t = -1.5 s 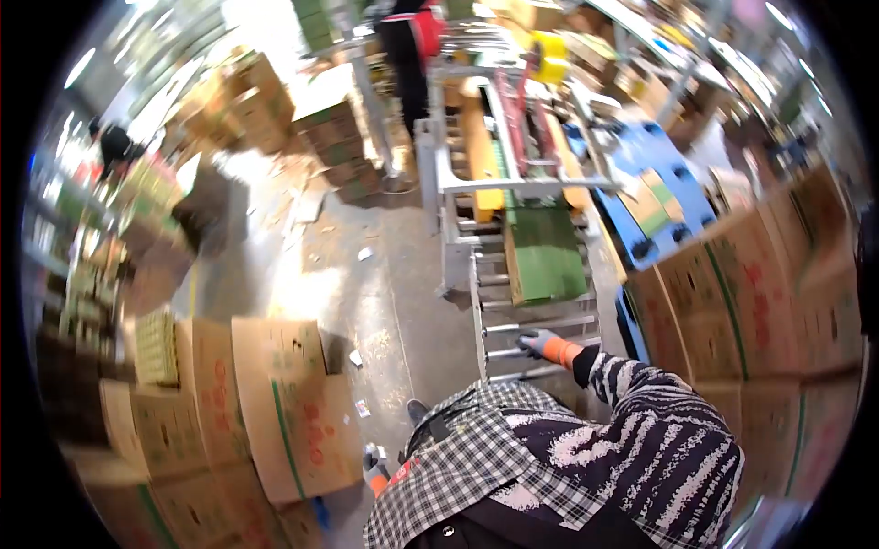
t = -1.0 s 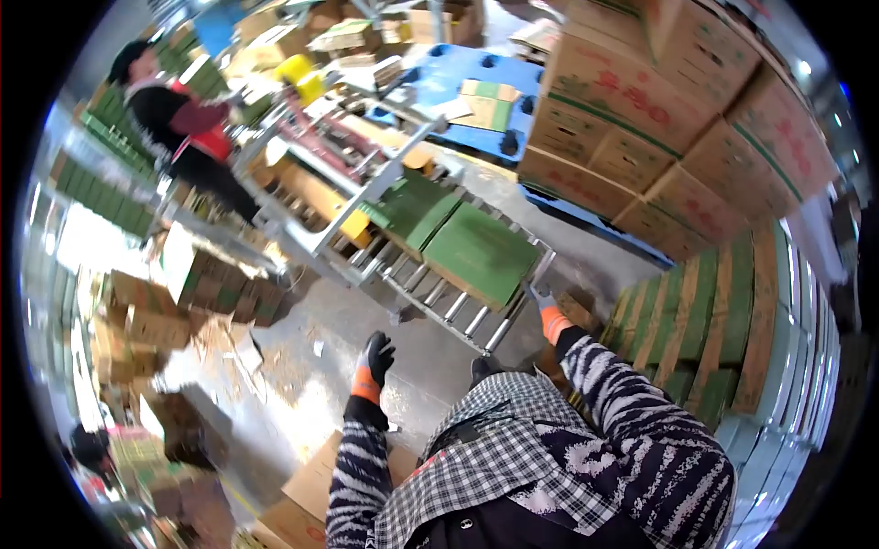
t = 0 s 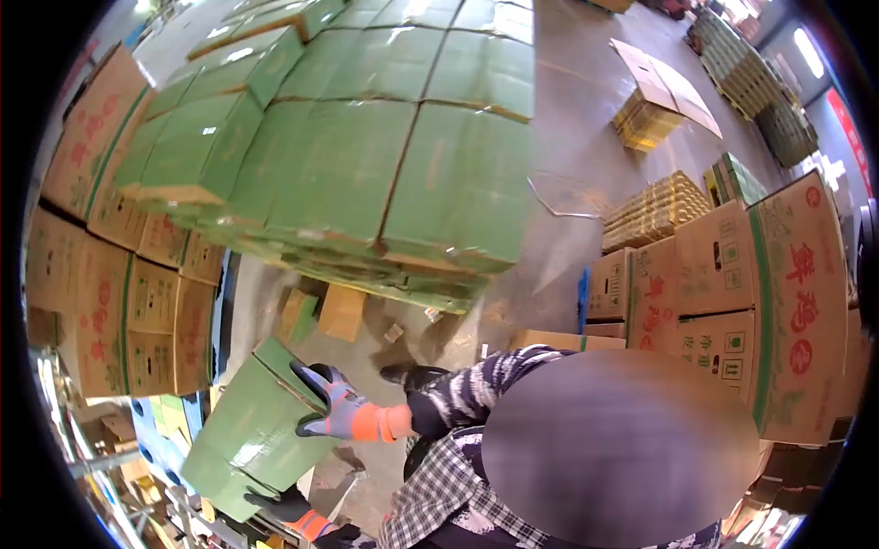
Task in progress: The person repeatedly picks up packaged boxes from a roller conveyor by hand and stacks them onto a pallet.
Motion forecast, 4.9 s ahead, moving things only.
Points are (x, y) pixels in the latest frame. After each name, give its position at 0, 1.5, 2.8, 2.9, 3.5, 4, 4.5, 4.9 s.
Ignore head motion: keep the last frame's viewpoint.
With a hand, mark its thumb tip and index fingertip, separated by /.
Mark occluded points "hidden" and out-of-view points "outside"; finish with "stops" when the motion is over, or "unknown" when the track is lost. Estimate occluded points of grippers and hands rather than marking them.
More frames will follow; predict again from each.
pair of green boxes: (255, 431) outside hidden hidden hidden outside stops
pair of green boxes: hidden hidden (240, 472) (240, 472) (235, 457) (180, 276) outside outside
left hand: (244, 494)/(246, 468) outside (315, 499)/(317, 488) (302, 503)/(307, 492) (248, 482)/(247, 476) (195, 396)/(189, 366) outside outside
right hand: (303, 430)/(296, 366) outside (230, 346)/(229, 355) (243, 369)/(247, 377) (243, 390)/(246, 386) (279, 227)/(280, 138) (564, 5)/(552, 3) outside

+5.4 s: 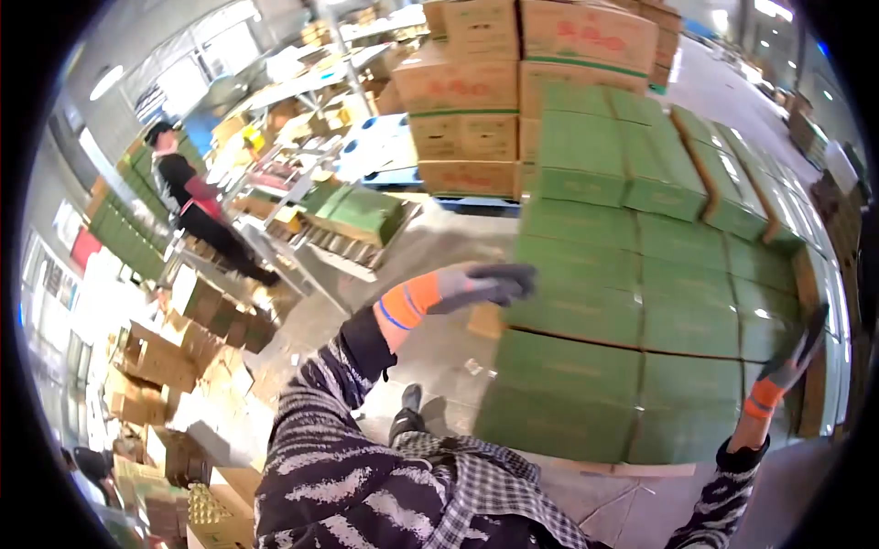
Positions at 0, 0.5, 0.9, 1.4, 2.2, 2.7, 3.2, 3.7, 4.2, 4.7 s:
pair of green boxes: (352, 213) (352, 213) (359, 210) (423, 169) (811, 365) (809, 338) (812, 318) stops
green cardboard box: hidden hidden hidden hidden hidden hidden (350, 211) (359, 202) (369, 231) (380, 186)
green cardboard box: hidden hidden hidden hidden hidden hidden (332, 209) (332, 209) (330, 206) (361, 198)
left hand: (506, 294)/(526, 276) (329, 228)/(334, 236) (342, 215)/(347, 217) (372, 176)/(396, 175) (807, 306)/(797, 308) (729, 395)/(734, 387) (440, 306)/(458, 293) (380, 231)/(371, 213) (331, 229)/(326, 227) (347, 211)/(359, 211)
right hand: (801, 333)/(817, 316) (424, 240)/(437, 238) (417, 236)/(428, 231) (429, 239)/(496, 226) (796, 471)/(800, 469) (819, 428)/(813, 420) (790, 409)/(803, 395) (408, 218)/(430, 192) (400, 258)/(405, 260) (404, 229)/(444, 221)

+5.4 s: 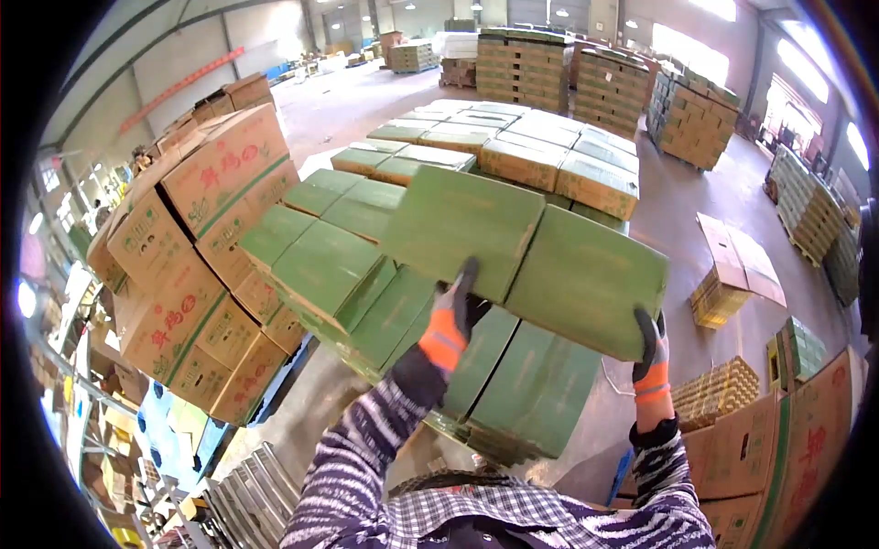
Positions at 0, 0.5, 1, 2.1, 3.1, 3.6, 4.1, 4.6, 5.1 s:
green cardboard box: (588, 281) (585, 226) stops
green cardboard box: (463, 231) (496, 195) stops
green cardboard box: hidden hidden hidden (228, 517) (266, 517) (272, 517) (335, 489) (305, 485) (468, 419)
green cardboard box: hidden hidden hidden hidden (172, 519) (172, 519) (196, 519) (215, 496) (284, 376)
left hand: (468, 268)/(472, 265) (509, 212)/(495, 218) (407, 469)/(422, 457) (255, 521)/(230, 519) (312, 545)/(282, 527) (296, 545)/(282, 531) (233, 530)/(248, 525) (250, 512)/(251, 503) (307, 410)/(325, 389)
right hand: (644, 315)/(645, 295) (632, 230)/(620, 229) (636, 331)/(632, 314) (442, 522)/(447, 509) (305, 517)/(319, 499) (296, 517)/(304, 503) (365, 487)/(376, 472) (346, 509)/(367, 469) (539, 473)/(550, 438)

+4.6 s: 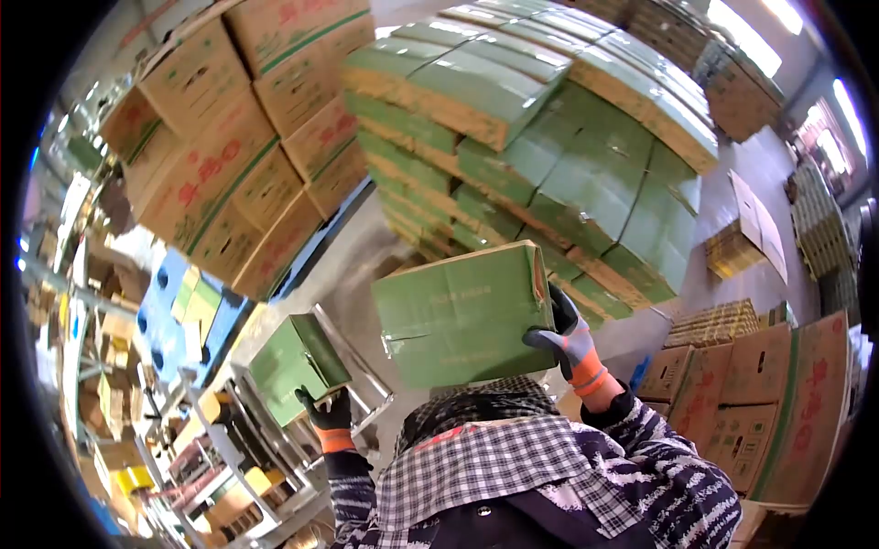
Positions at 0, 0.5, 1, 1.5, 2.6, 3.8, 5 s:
green cardboard box: (464, 316) (666, 222) (680, 172) (676, 168) hidden (711, 171) hidden
green cardboard box: (298, 366) (565, 130) (611, 105) (615, 102) (615, 102) (615, 102) hidden
green cardboard box: hidden (342, 425) (342, 425) (342, 425) (311, 400) (718, 254) (658, 218)
green cardboard box: hidden hidden hidden hidden (253, 422) (558, 168) (565, 144)
left hand: (312, 394)/(310, 382) (516, 198)/(518, 187) (613, 121)/(585, 126) (603, 216)/(603, 222) (335, 416)/(313, 421) (534, 225)/(523, 206) (452, 353)/(446, 331)
right hand: (531, 335)/(545, 286) (716, 272)/(712, 250) (721, 203)/(712, 194) (717, 198)/(697, 189) (394, 366)/(392, 362) (726, 286)/(716, 271) (678, 251)/(657, 239)

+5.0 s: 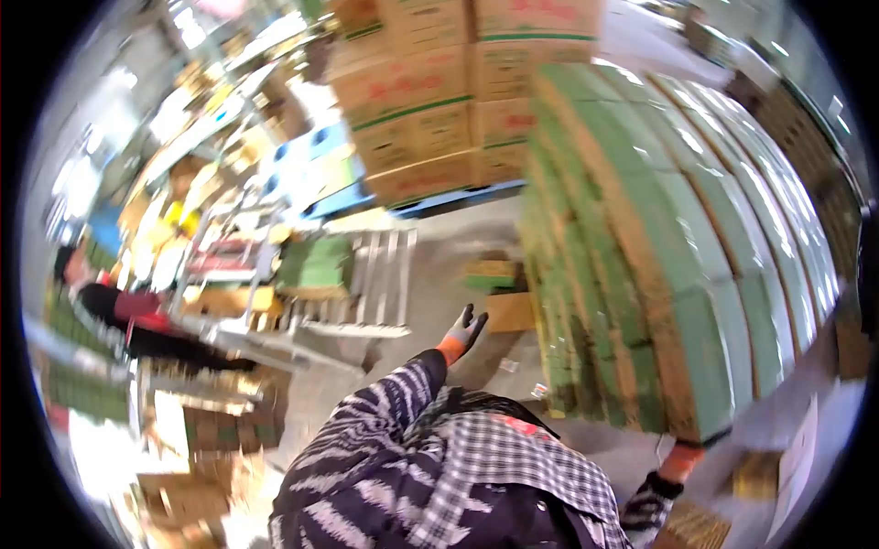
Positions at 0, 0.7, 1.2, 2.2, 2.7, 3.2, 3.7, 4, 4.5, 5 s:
green cardboard box: (323, 266) (259, 226) (355, 280) (309, 198) (287, 192) (351, 219) (396, 230) (485, 244) (806, 405) hidden
green cardboard box: hidden (248, 237) (248, 237) (267, 310) (265, 297) (289, 305) (316, 300) (334, 282) (468, 94) (820, 115)
green cardboard box: hidden hidden hidden (221, 219) (221, 219) (284, 225) (347, 234) (428, 250) (727, 258) (856, 236)
left hand: (471, 333)/(482, 316) (349, 285)/(335, 256) (324, 297)/(313, 299) (308, 365)/(303, 375) (303, 348)/(296, 358) (303, 357)/(310, 360) (302, 348)/(306, 348) (338, 289)/(344, 287) (487, 125)/(500, 112) unknown
right hand: (697, 395)/(691, 374) (497, 321)/(506, 308) (426, 314)/(428, 315) (381, 210)/(388, 189) (325, 188)/(327, 176) (398, 225)/(398, 225) (435, 240)/(435, 243) (495, 283)/(506, 268) (758, 428)/(777, 384) unknown

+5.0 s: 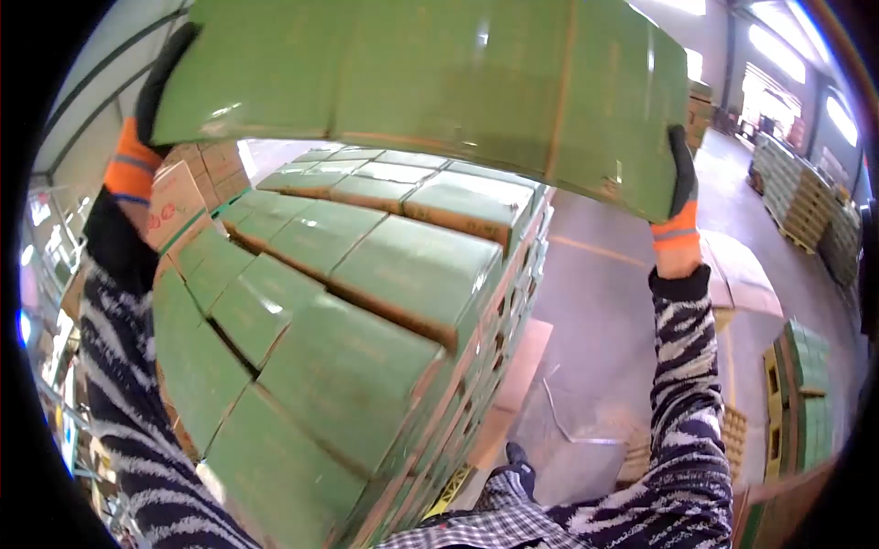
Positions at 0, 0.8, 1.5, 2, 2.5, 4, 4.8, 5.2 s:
green cardboard box: (618, 103) (545, 141) (515, 144) (504, 133) hidden hidden hidden hidden
green cardboard box: (254, 69) (426, 127) (413, 128) (469, 122) hidden hidden hidden hidden
green cardboard box: (453, 75) (485, 132) (458, 135) (482, 130) hidden hidden hidden hidden
green cardboard box: hidden hidden hidden hidden (269, 291) (266, 374) (198, 362) (188, 371)
green cardboard box: hidden hidden hidden hidden (246, 303) (202, 404) (225, 450) (203, 434)
left hand: (182, 75)/(188, 40) (388, 114)/(385, 114) (404, 136)/(391, 141) (448, 158)/(446, 163) (320, 322)/(312, 321) (218, 418)/(221, 421) (254, 465)/(260, 476) (226, 453)/(226, 464)
right hand: (674, 148)/(660, 131) (576, 134)/(569, 139) (543, 135)/(548, 157) (525, 132)/(525, 124) (357, 206)/(323, 194) (269, 356)/(266, 355) (198, 344)/(193, 335) (180, 351)/(180, 351)

